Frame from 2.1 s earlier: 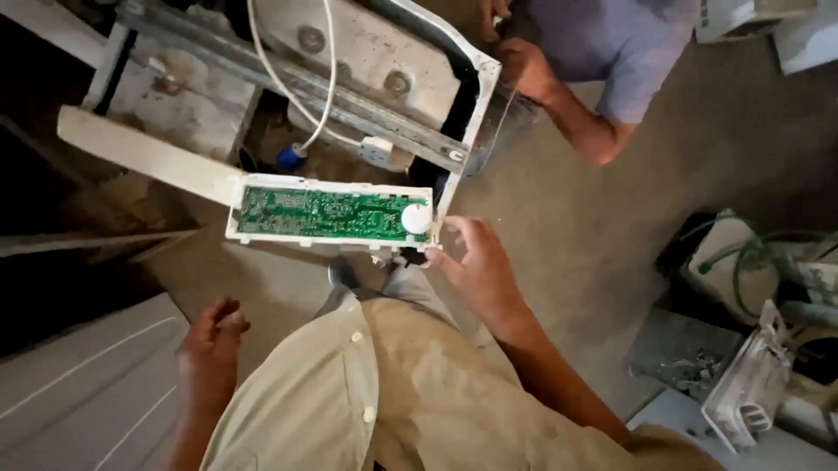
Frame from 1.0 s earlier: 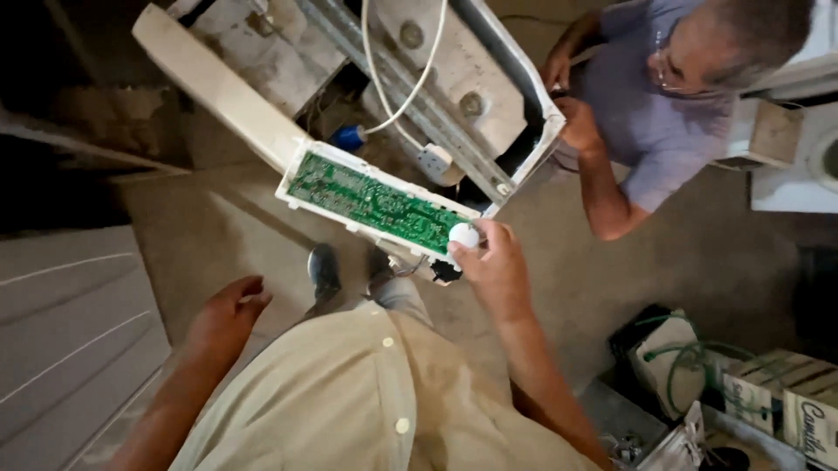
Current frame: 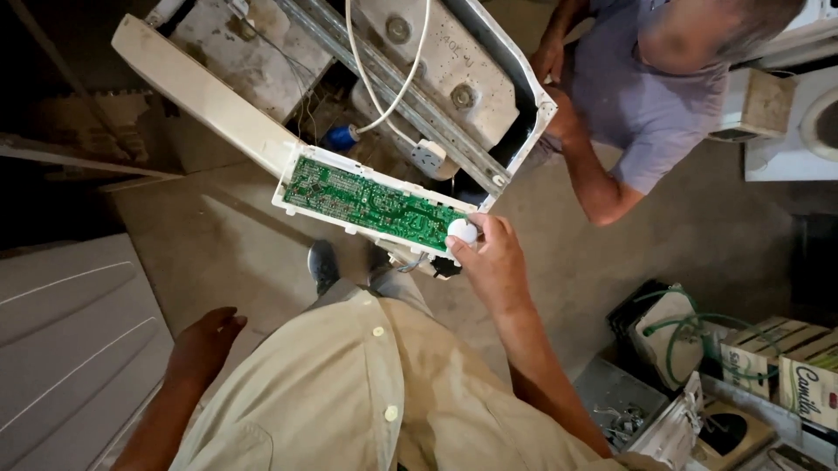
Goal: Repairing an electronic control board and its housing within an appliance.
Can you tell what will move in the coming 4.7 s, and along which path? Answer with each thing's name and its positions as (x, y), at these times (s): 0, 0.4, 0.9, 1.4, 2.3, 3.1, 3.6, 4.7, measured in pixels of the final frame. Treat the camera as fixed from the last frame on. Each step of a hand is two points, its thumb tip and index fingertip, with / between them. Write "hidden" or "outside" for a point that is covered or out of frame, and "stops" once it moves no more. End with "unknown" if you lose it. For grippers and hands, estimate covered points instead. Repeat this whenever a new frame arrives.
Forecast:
left hand: (240, 318)/(234, 313) (239, 315)/(230, 310) (246, 315)/(237, 311) (245, 317)/(236, 312) (239, 322)/(229, 318) (236, 325)/(226, 322) (238, 324)/(228, 321) (237, 296)/(209, 284)
right hand: (453, 241)/(469, 218) (443, 241)/(473, 220) (450, 243)/(467, 215) (447, 244)/(467, 216) (453, 240)/(474, 213) (450, 281)/(462, 252) (448, 286)/(454, 258) (392, 249)/(409, 229)

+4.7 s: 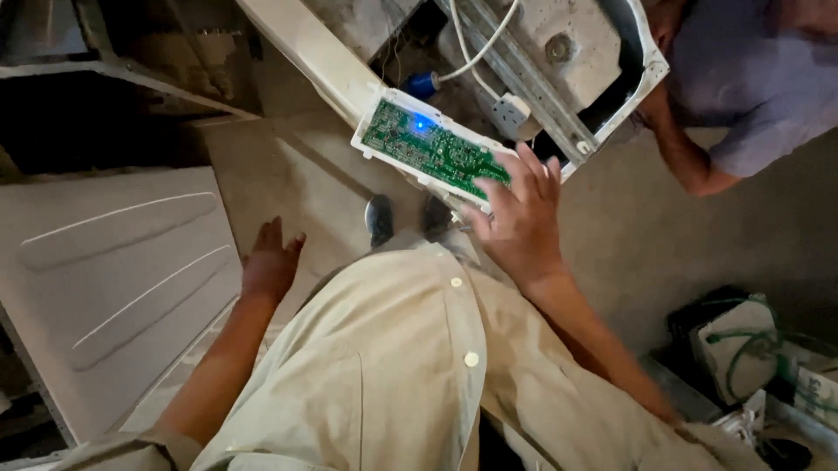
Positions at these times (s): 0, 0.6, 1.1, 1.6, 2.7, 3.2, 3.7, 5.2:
left hand: (302, 234)/(278, 220) (290, 250)/(272, 247) (292, 244)/(274, 242) (293, 243)/(275, 242) (293, 244)/(273, 241) (293, 246)/(274, 244) (291, 247)/(272, 244) (316, 64)/(266, 7)
right hand: (459, 204)/(479, 185) (450, 193)/(465, 179) (451, 192)/(463, 176) (449, 196)/(464, 178) (453, 195)/(465, 176) (454, 197)/(464, 176) (452, 196)/(464, 178) (540, 249)/(553, 229)

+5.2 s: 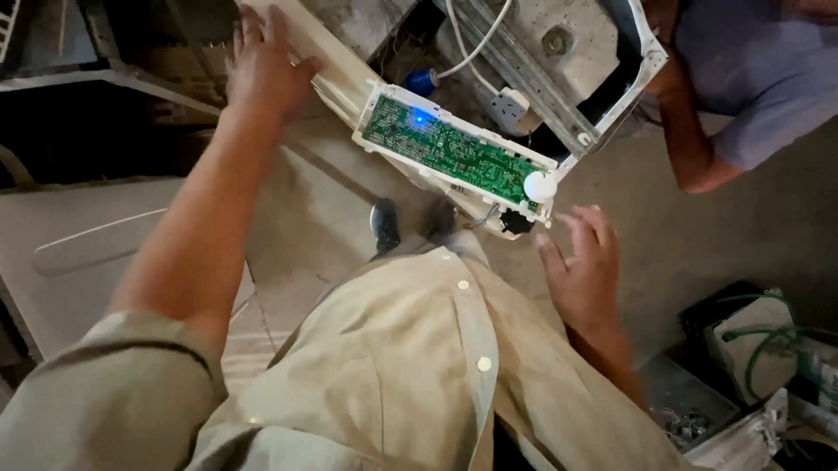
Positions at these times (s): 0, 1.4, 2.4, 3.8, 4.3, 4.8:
left hand: (318, 61)/(268, 6) (340, 69)/(287, 32) unknown
right hand: (543, 236)/(556, 216) (562, 297)/(566, 281) (554, 287)/(560, 272) (550, 283)/(557, 267) (550, 281)/(556, 265) (529, 258)/(535, 241)

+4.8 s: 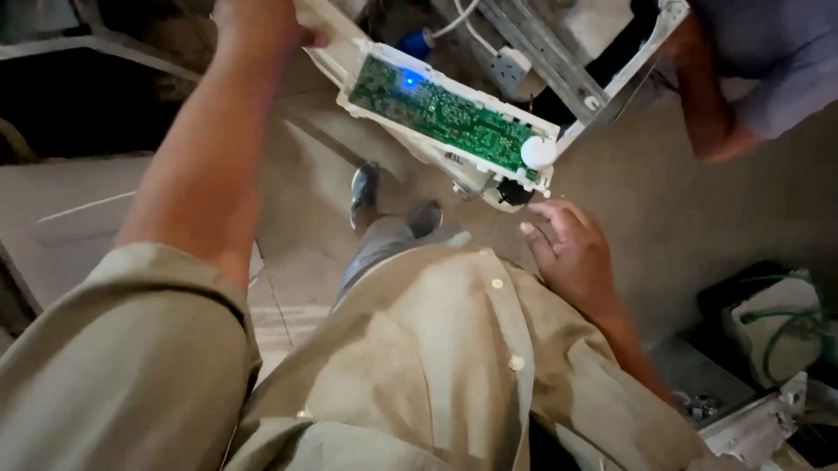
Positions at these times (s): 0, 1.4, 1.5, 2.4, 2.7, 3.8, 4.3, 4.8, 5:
right hand: (524, 227)/(531, 209) (482, 163)/(539, 117) (483, 164)/(539, 118) (481, 159)/(536, 116) (441, 152)/(470, 116) (447, 151)/(452, 134) stops

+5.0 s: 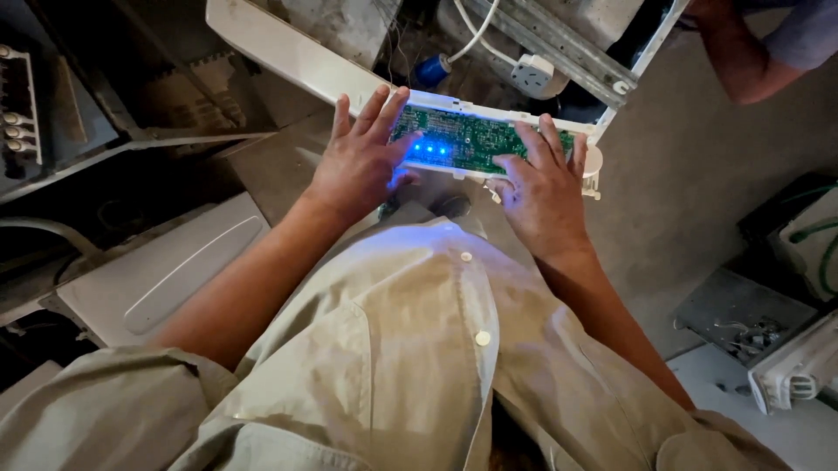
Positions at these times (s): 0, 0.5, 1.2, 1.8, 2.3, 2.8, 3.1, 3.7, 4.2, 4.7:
left hand: (412, 180)/(418, 137) (412, 181)/(418, 137) (412, 181)/(418, 137) (414, 181)/(417, 137) (413, 179)/(417, 137) (412, 180)/(416, 139) (413, 179)/(416, 139) (414, 178)/(414, 137) (371, 178)/(346, 117) (387, 184)/(373, 142)
right hand: (495, 182)/(495, 164) (494, 182)/(496, 168) (494, 183)/(497, 165) (494, 182)/(496, 165) (493, 183)/(496, 163) (492, 183)/(495, 164) (492, 183)/(495, 161) (495, 181)/(497, 169) (496, 187)/(508, 159) (564, 175)/(590, 134)

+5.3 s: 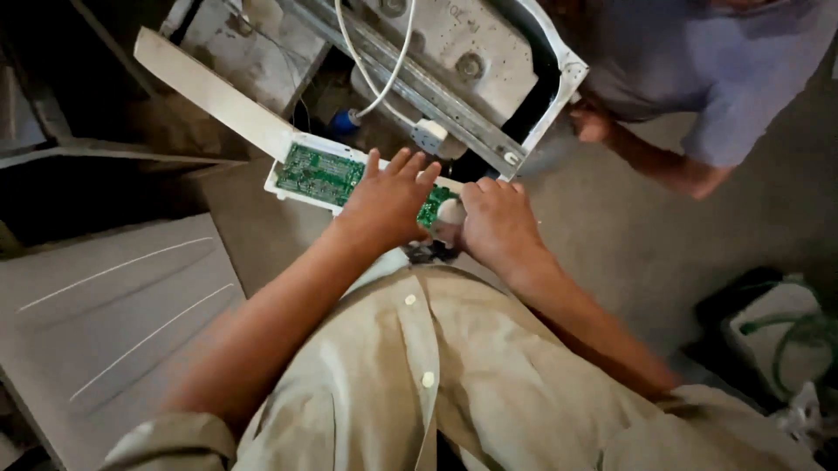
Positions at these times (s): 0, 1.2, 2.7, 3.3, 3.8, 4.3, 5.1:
green circuit board in white housing: (356, 186) (361, 187) (373, 197) (373, 187) (372, 189) (376, 193) (374, 199)
white round control knob: (450, 212) (452, 214) (480, 67) (478, 76) stops
left hand: (425, 237)/(438, 163) (412, 228)/(409, 234) (430, 246)/(425, 244) (417, 226)/(411, 223) (418, 229)/(417, 228) (421, 232)/(417, 230) (420, 236)/(422, 247)
right hand: (431, 233)/(469, 201) (452, 239)/(461, 204) (482, 87)/(486, 52) (426, 174)/(422, 166) (428, 184)/(432, 169) (399, 184)/(402, 166) (403, 182)/(412, 174)

